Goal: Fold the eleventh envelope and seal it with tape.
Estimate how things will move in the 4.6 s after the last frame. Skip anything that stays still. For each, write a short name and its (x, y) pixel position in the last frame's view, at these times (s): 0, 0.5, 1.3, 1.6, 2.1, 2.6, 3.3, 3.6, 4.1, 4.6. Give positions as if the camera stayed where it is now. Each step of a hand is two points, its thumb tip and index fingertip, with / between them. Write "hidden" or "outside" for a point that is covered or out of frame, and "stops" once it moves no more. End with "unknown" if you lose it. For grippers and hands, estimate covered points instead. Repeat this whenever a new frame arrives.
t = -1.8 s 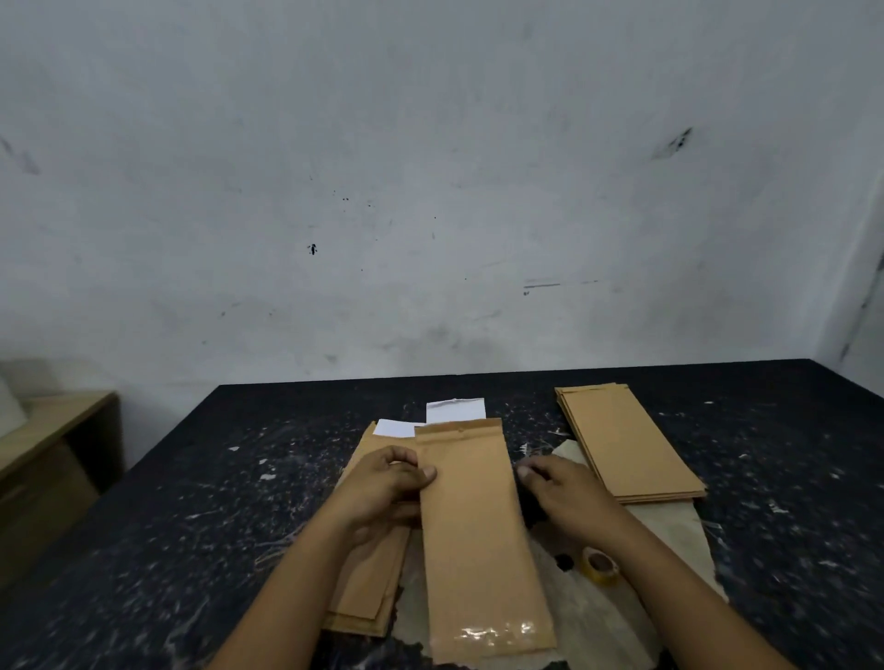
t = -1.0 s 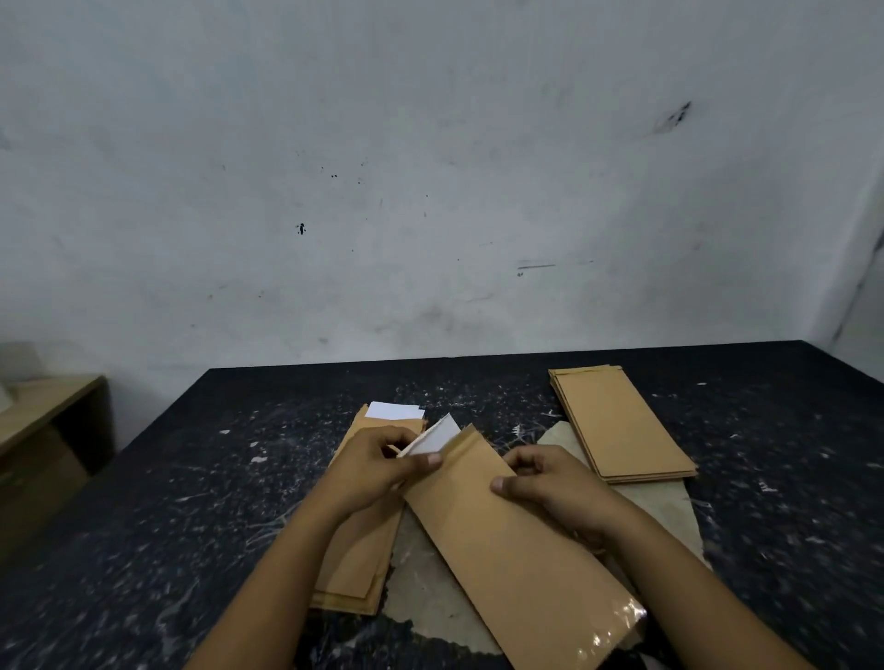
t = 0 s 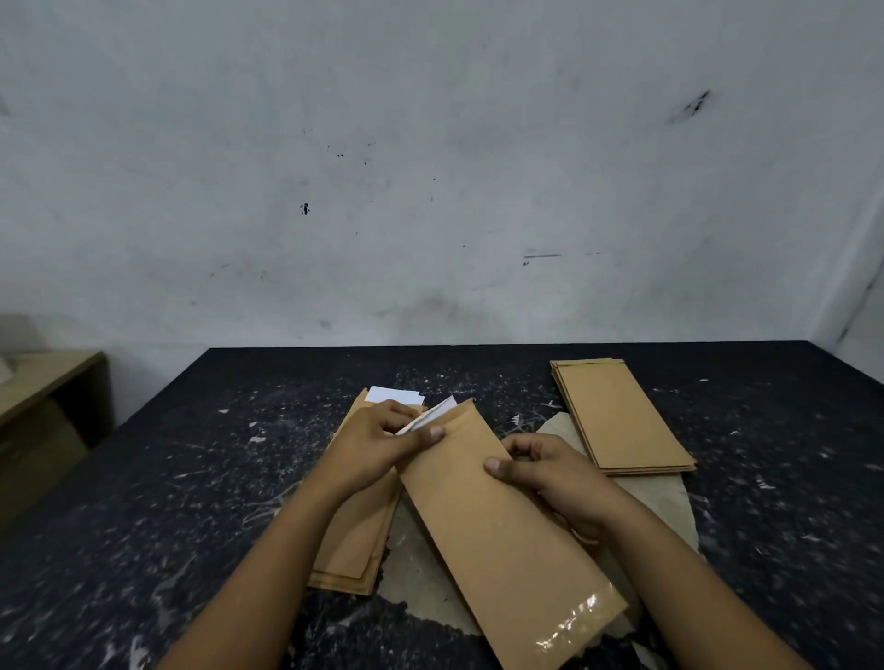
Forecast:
brown paper envelope: (504, 531) (493, 547) (496, 550) (498, 571) (497, 577) (484, 581) (479, 584) (474, 585) (480, 588) (480, 590)
left hand: (442, 429)/(434, 444) (445, 446)/(432, 471) (446, 446)/(440, 428) (446, 461)/(452, 444) (449, 470)/(457, 453) (448, 469)/(454, 462) (447, 476)/(455, 454) (439, 478)/(450, 467) (447, 482)/(470, 477) (461, 482)/(478, 479)
right hand: (487, 461)/(482, 465) (478, 481)/(473, 472) (486, 461)/(483, 450) (495, 445)/(490, 433) (489, 449)/(486, 445) (494, 469)/(484, 465) (487, 476)/(487, 471) (506, 481)/(491, 475) stops

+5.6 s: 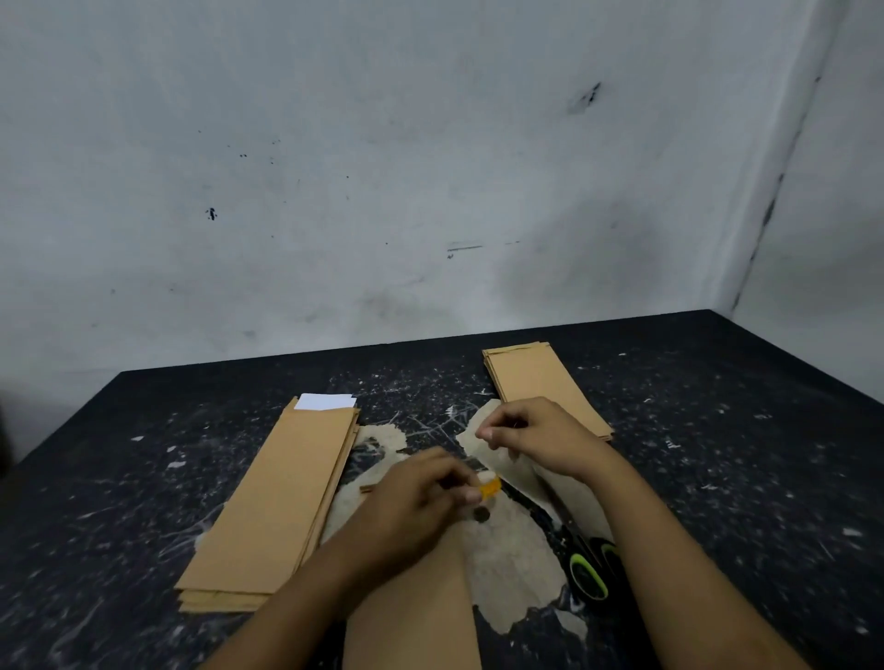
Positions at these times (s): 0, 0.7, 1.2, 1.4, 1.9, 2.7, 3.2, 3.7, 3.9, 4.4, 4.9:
small yellow tape roll: (486, 486) (425, 463) (421, 451) (400, 456) hidden hidden (416, 516) (411, 511) (402, 507) (385, 488) (392, 492)
black and green scissors: (577, 547) (577, 547) (577, 547) (577, 547) (577, 547) (577, 547) (577, 547) (573, 546) (564, 537) (503, 500) (491, 492)
left hand: (474, 487)/(482, 493) (417, 461)/(421, 464) (423, 459)/(415, 461) (426, 448)/(408, 462) (418, 447)/(391, 469) (411, 482)/(442, 468) (439, 486)/(460, 460) (434, 478)/(447, 443) (424, 477)/(438, 438) (403, 459)/(421, 429) (409, 463)/(426, 430)
right hand: (483, 431)/(478, 437) (423, 445)/(421, 448) (447, 428)/(449, 435) (453, 421)/(457, 433) (473, 410)/(472, 420) (471, 419)/(478, 428) (520, 469)/(529, 468) (592, 567)/(593, 535) (586, 565)/(585, 542) (532, 520)/(504, 505) (518, 522)/(496, 500)

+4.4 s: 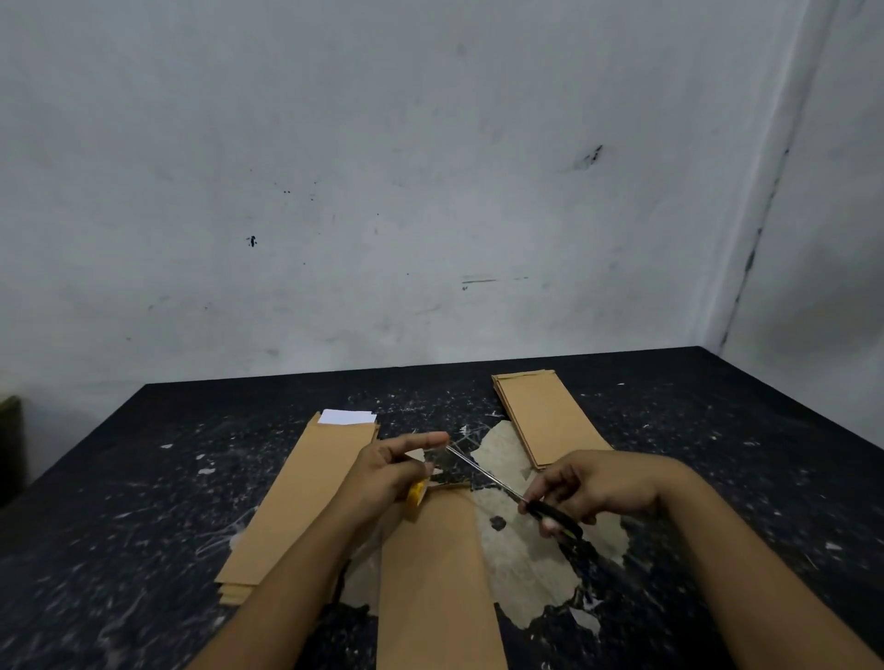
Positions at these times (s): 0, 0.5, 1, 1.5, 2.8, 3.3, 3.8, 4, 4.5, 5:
small yellow tape roll: (416, 492) (423, 495) (422, 502) (421, 503) (479, 493) (510, 517) stops
black and green scissors: (525, 503) (515, 494) (513, 494) (571, 536) (575, 574) stops
strip of clear tape: hidden hidden hidden hidden hidden hidden (448, 461) (442, 462) (429, 467) (426, 471)
left hand: (430, 467)/(448, 439) (437, 470)/(453, 440) (434, 481)/(455, 440) (437, 476)/(453, 442) (470, 486)/(466, 434) (445, 460)/(449, 441) (432, 461)/(446, 450) (421, 455)/(434, 445) (408, 476)/(411, 473) (400, 475)/(404, 466)
right hand: (549, 525)/(522, 512) (538, 524)/(515, 507) (535, 515)/(514, 502) (585, 564)/(591, 548) (462, 512)/(469, 488) (494, 539)/(506, 494) (459, 459)/(449, 451) (459, 460)/(453, 458) (450, 461)/(444, 461) (453, 468)/(448, 466)

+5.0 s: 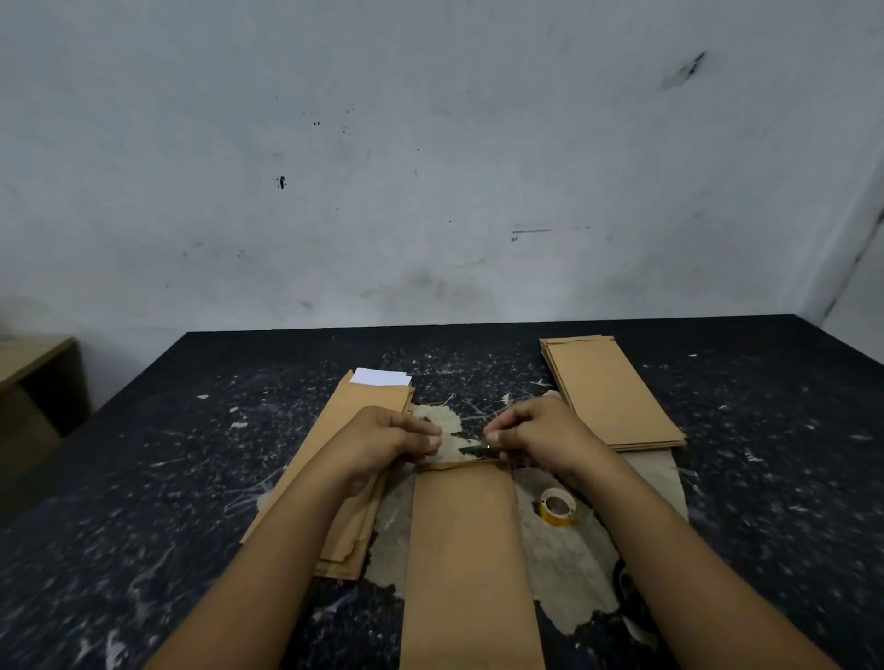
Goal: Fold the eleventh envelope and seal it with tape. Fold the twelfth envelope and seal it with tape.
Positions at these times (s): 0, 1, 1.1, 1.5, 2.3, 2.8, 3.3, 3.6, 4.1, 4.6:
brown paper envelope: (468, 564) (472, 581) (473, 580) (471, 580) (490, 528) (476, 517) (483, 517) (465, 476) (604, 376) (606, 390)
strip of clear tape: (463, 445) (463, 475) (464, 475) (464, 477) (475, 412) (468, 408) (471, 412) (446, 372) (578, 321) hidden
left hand: (434, 447)/(439, 437) (432, 482)/(429, 467) (433, 483)/(430, 471) (438, 471)/(430, 464) (463, 417)/(433, 391) (429, 405)/(416, 389) (448, 418)/(446, 416) (407, 381)/(414, 386) (373, 383)/(377, 390) (382, 417)/(338, 395)
right hand: (493, 443)/(487, 441) (493, 474)/(498, 458) (491, 473)/(498, 458) (487, 470)/(502, 453) (470, 417)/(498, 396) (504, 399)/(505, 378) (506, 398)/(506, 385) (492, 443)/(495, 443) (620, 352)/(616, 354) (626, 372)/(636, 381)

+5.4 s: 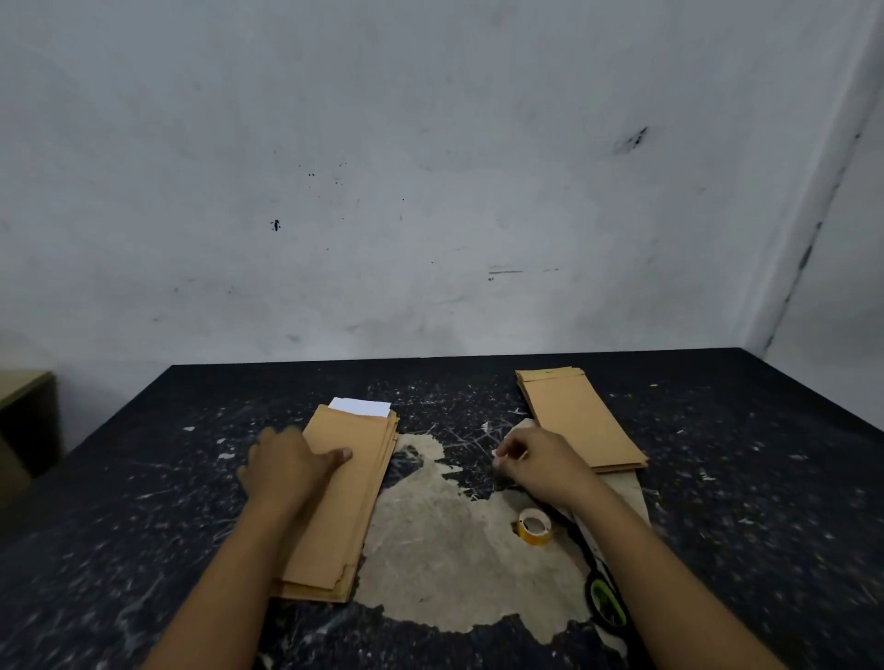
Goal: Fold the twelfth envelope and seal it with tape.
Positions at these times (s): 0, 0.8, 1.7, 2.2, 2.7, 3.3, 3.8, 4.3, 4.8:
brown paper envelope: (326, 495) (457, 509) (491, 520) (484, 513) (471, 527) (473, 528) (471, 529) (455, 526) (481, 552)
folded white paper: (359, 407) (450, 398) (420, 441) (412, 431) (400, 435) hidden hidden hidden hidden
left hand: (349, 447)/(296, 444) (411, 458)/(407, 457) (428, 467)/(415, 453) (417, 453)/(415, 433) (419, 456)/(396, 460) (415, 450)/(394, 476) (415, 458)/(395, 480) (392, 455)/(395, 431) (416, 457)/(420, 458)
right hand: (491, 458)/(495, 454) (488, 446)/(480, 450) (476, 462)/(465, 465) (463, 477)/(467, 468) (461, 480)/(459, 471) (456, 503)/(460, 491) (453, 502)/(448, 489) (451, 481)/(452, 470) (466, 461)/(456, 453)

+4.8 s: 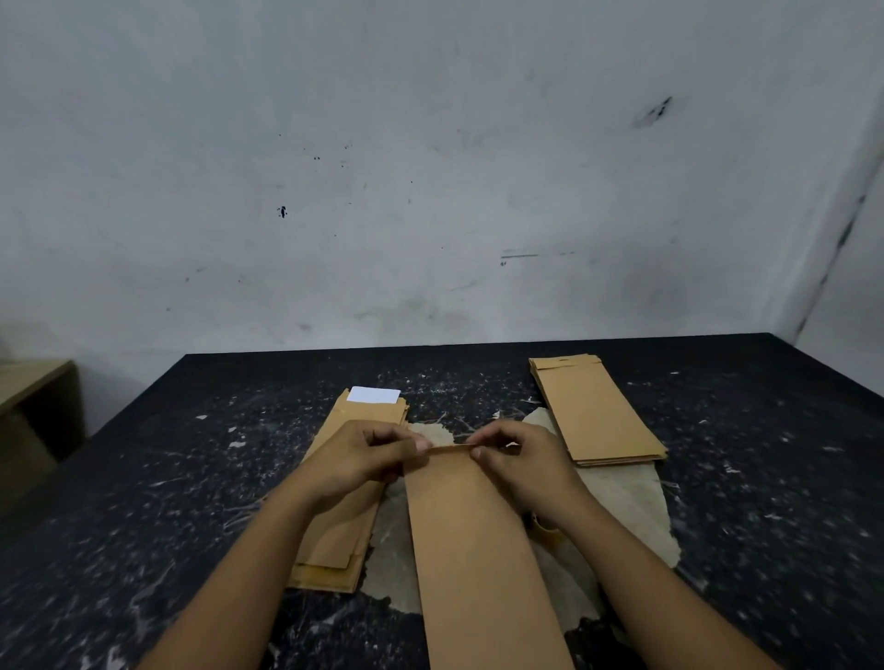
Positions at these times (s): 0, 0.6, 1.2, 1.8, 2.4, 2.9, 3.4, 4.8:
brown paper envelope: (479, 562) (478, 571) (478, 587) (476, 578) (485, 581) (472, 578) stops
small yellow tape roll: (544, 524) (544, 524) (544, 524) (544, 524) (544, 524) (544, 524) (544, 524) (488, 463)
left hand: (425, 448)/(429, 448) (430, 470)/(437, 456) (438, 497)/(441, 489) (446, 486)/(449, 465) (459, 475)/(461, 474) (423, 481)/(442, 463) (429, 486)/(452, 475) (475, 465)/(484, 468)
right hand: (476, 452)/(466, 443) (473, 459)/(467, 452) (479, 488)/(471, 483) (467, 484)/(470, 478) (480, 477)/(474, 467) (501, 473)/(489, 457) (505, 492)/(497, 474) (500, 448)/(497, 451)

